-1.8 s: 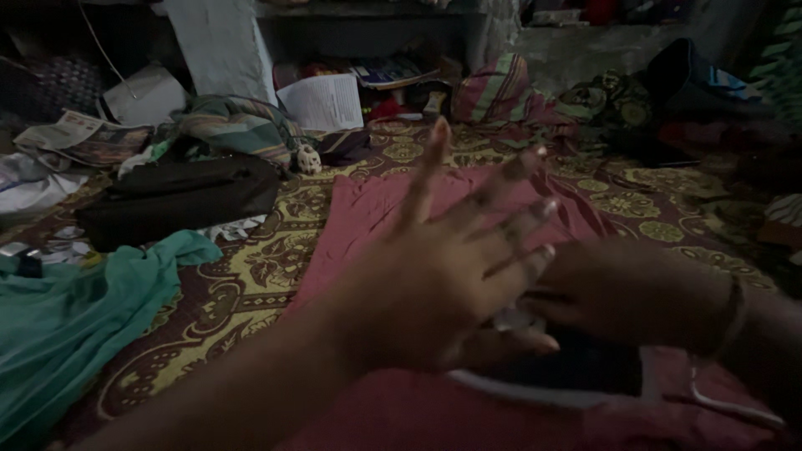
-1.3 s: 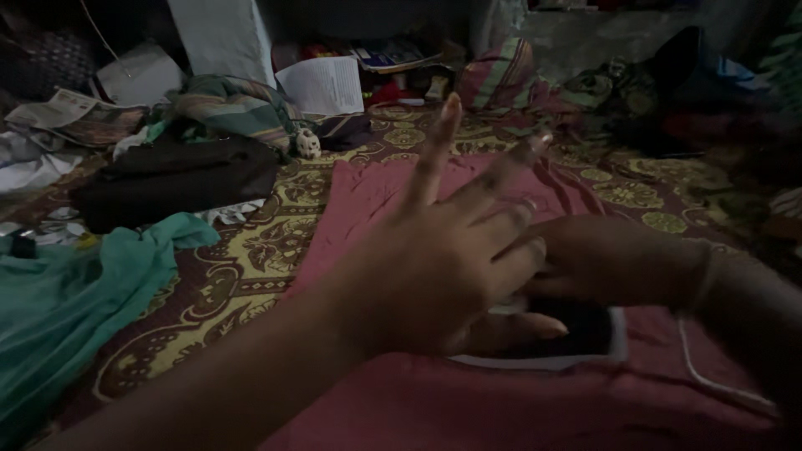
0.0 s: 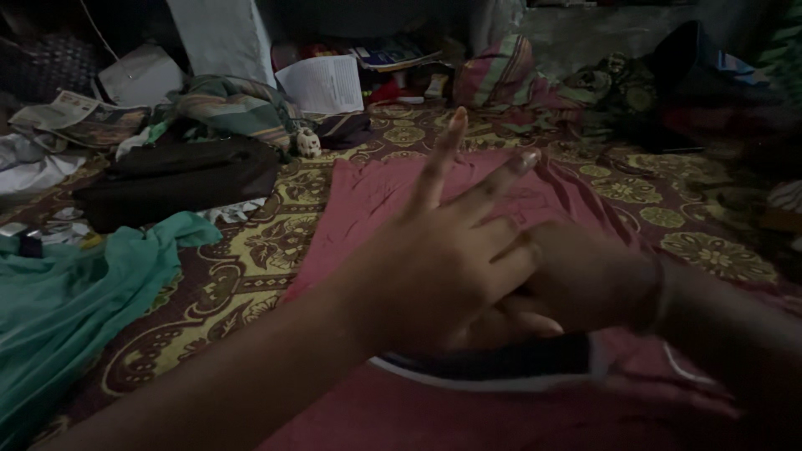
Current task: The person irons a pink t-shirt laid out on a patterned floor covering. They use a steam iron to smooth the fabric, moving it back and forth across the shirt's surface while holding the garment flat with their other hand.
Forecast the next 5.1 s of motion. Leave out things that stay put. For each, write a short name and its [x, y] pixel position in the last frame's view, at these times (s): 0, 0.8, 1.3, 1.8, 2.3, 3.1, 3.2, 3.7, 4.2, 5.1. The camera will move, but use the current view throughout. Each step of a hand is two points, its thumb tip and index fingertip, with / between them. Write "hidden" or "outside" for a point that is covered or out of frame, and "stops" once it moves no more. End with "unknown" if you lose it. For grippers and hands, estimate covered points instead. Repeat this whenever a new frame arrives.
black and white steam iron: [491, 341] [504, 358] [546, 355] [536, 366] [661, 337] [753, 329] [753, 328] [743, 335] [701, 337] [734, 365]
left hand: [553, 332]/[523, 252] [550, 346]/[579, 255] [550, 374]/[600, 279] [552, 367]/[556, 277] [550, 361]/[549, 264] [536, 350]/[539, 274] [535, 350]/[531, 277] [532, 344]/[539, 268] [675, 416]/[687, 284] outside/[780, 375]
right hand: [489, 319]/[495, 302] [489, 311]/[450, 272] [537, 308]/[499, 281] [486, 309]/[469, 269] [625, 303]/[599, 278] [725, 305]/[673, 275] [739, 309]/[680, 281] [713, 317]/[659, 288] [668, 315]/[620, 292] [670, 338]/[619, 299]

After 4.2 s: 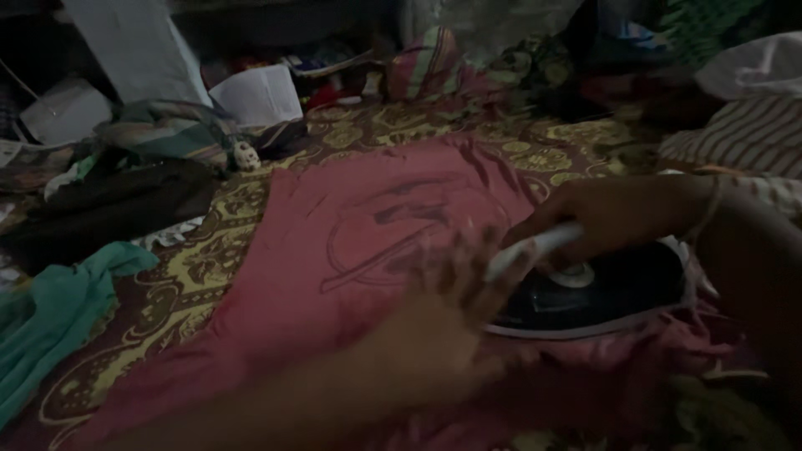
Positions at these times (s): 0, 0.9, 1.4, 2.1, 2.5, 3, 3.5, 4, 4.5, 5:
black and white steam iron: [579, 283] [595, 302] [574, 304] [564, 277] [625, 255] [609, 312] [555, 367] [586, 256] [499, 316] [497, 385]
left hand: [538, 354]/[532, 238] [578, 402]/[582, 302] outside/[606, 364] [565, 440]/[606, 384] [581, 449]/[623, 399] [513, 396]/[569, 368] [462, 426]/[510, 383] [404, 448]/[394, 435] outside [375, 377]/[367, 303]
right hand: [549, 268]/[515, 254] [539, 288]/[508, 261] [516, 290]/[481, 259] [536, 272]/[505, 243] [585, 254]/[557, 219] [546, 287]/[560, 293] [511, 368]/[503, 344] [555, 237]/[532, 205] [447, 314]/[420, 285] [474, 388]/[458, 346]

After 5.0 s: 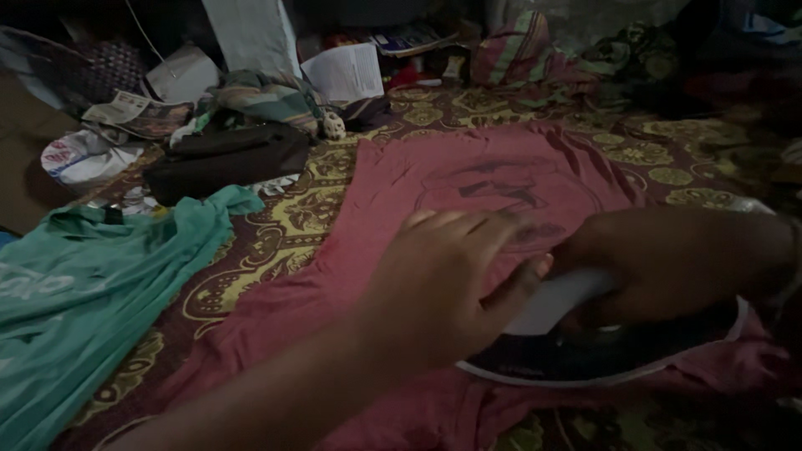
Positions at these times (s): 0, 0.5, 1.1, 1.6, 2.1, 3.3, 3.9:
black and white steam iron: [601, 330] [616, 350] [538, 328] [569, 366] [641, 320] outside outside
left hand: [539, 270]/[526, 222] [443, 331]/[439, 279] [357, 274]/[322, 212] [403, 303]/[381, 237] [410, 312]/[393, 239] [712, 418]/[775, 326] outside
right hand: [581, 326]/[563, 296] [597, 342]/[548, 316] [504, 317]/[464, 298] [560, 349]/[508, 327] [601, 306]/[560, 279] outside/[781, 275] outside

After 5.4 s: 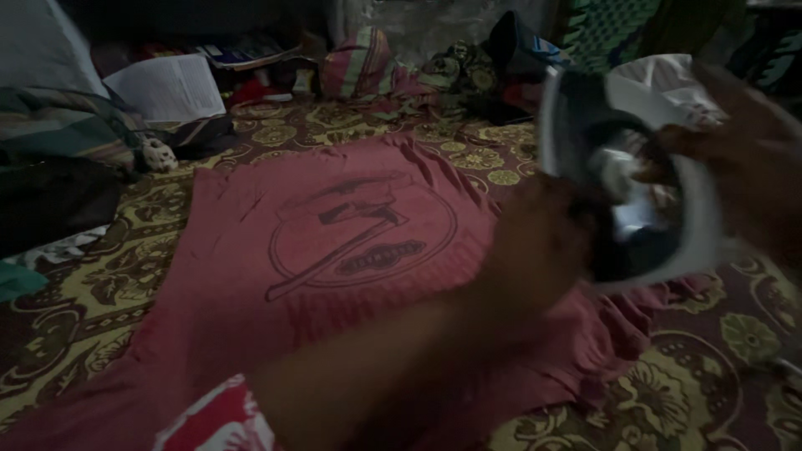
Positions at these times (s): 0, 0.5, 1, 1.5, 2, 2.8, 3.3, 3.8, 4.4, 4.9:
black and white steam iron: [629, 188] [554, 188] [563, 207] [562, 208] [554, 205] [562, 204] [566, 203] [576, 225] [560, 231] [610, 261]
left hand: [596, 229]/[590, 215] [552, 183]/[544, 202] [553, 236]/[551, 201] [533, 231]/[542, 208] [535, 234]/[543, 210] [542, 233]/[550, 210] [554, 215]/[535, 199] [567, 229]/[538, 191] [548, 312]/[497, 225] [549, 324]/[503, 242]
right hand: [677, 128]/[708, 49] [594, 260]/[568, 235] [716, 257]/[704, 245] [724, 255]/[713, 242] [554, 230]/[542, 220] [672, 254]/[664, 235] [663, 226]/[683, 204] [564, 248]/[562, 203] [572, 182]/[557, 180] [622, 220]/[596, 187]

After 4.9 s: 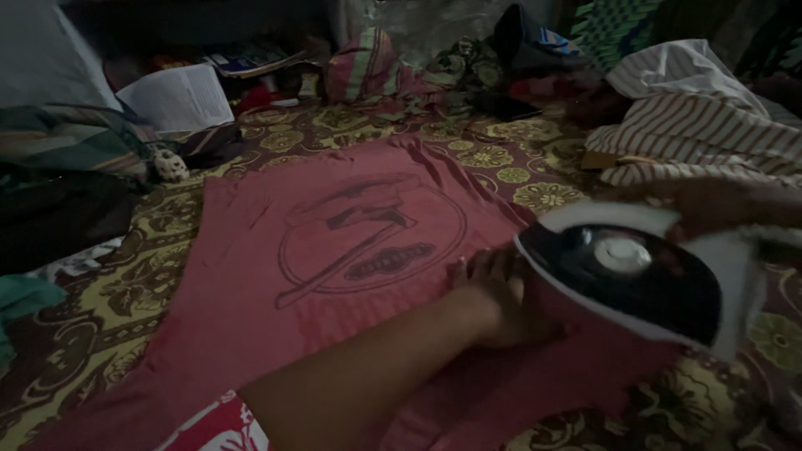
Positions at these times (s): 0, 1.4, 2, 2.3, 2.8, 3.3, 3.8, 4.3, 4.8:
black and white steam iron: [633, 269] [713, 274] [722, 274] [732, 292] [660, 261] [698, 256] [705, 260] [715, 226] [523, 212]
left hand: [569, 335]/[520, 250] [613, 400]/[625, 319] [588, 353]/[596, 310] [585, 348]/[559, 278] [592, 347]/[564, 286] [588, 355]/[560, 295] [594, 371]/[561, 282] [593, 362]/[567, 282] [577, 365]/[573, 315]
right hand: [646, 227]/[617, 193] [718, 245]/[663, 194] [705, 243]/[656, 197] [706, 238]/[649, 189] [664, 216]/[603, 188] [714, 215]/[665, 176] [712, 217]/[672, 173] [693, 183]/[641, 137] [533, 176]/[486, 149]

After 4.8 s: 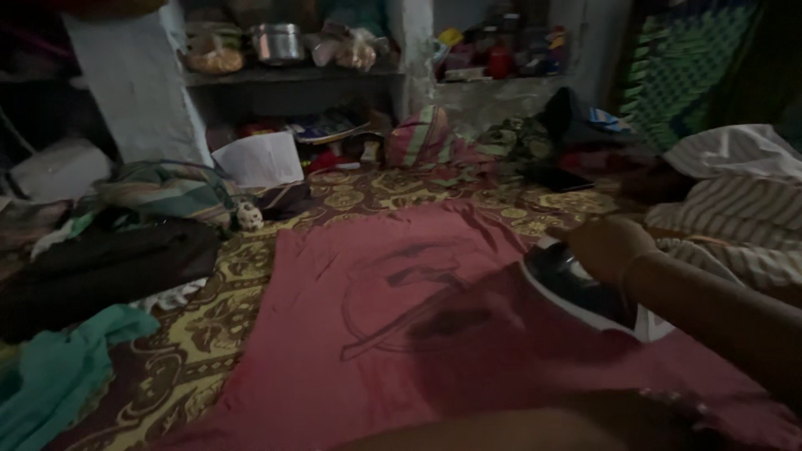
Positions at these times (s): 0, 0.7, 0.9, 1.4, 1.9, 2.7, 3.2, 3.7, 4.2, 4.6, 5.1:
black and white steam iron: [589, 286] [621, 277] [587, 288] [591, 252] [521, 255] [539, 225] [523, 243] [526, 233] [509, 217] [510, 209] [492, 244]
left hand: outside/[653, 403] [542, 326]/[522, 317] [539, 324]/[515, 291] [538, 317]/[505, 286] [535, 320]/[502, 287] [536, 323]/[502, 285] [479, 294]/[452, 260] [480, 295]/[453, 269] [482, 301]/[452, 264] [482, 298]/[455, 265] [407, 287]/[397, 256]
right hand: [599, 251]/[549, 222] [621, 247]/[580, 212] [591, 248]/[546, 222] [593, 224]/[563, 191] [519, 235]/[495, 204] [541, 198]/[524, 184] [520, 220]/[507, 199] [552, 249]/[522, 199] [526, 225]/[509, 183] [511, 209]/[518, 193] [514, 230]/[505, 196]

